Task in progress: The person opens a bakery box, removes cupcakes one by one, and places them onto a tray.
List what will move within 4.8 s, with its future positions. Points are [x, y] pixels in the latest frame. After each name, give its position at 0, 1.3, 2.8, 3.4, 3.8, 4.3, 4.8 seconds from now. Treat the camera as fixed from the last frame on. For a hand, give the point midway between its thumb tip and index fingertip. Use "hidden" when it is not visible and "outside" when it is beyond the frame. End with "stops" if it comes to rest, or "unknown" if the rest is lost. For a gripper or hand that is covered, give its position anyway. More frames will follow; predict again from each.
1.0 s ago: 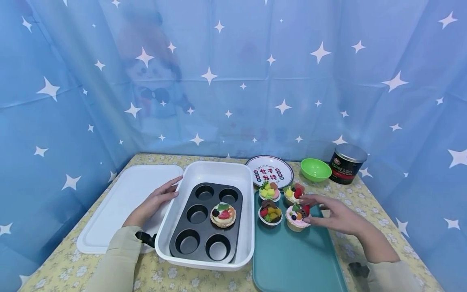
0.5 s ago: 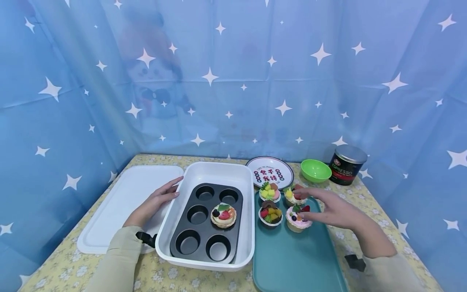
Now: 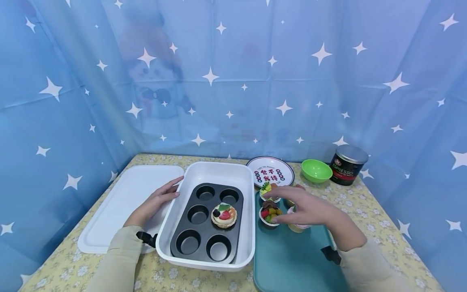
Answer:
right hand: [274, 209] [225, 218] [227, 215] [227, 216] [226, 219] stops

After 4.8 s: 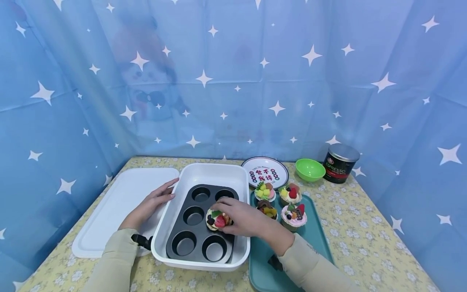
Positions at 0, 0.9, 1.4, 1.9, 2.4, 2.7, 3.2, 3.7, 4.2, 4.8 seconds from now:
cream cupcake with strawberry, blackberry and green leaf: [218, 219] [219, 217] [222, 211] [227, 206] [230, 206] [236, 207] [249, 209] [264, 214] [269, 219] [271, 232]
right hand: [220, 221] [221, 218] [225, 213] [229, 207] [232, 207] [238, 209] [252, 211] [266, 214] [272, 220] [273, 231]

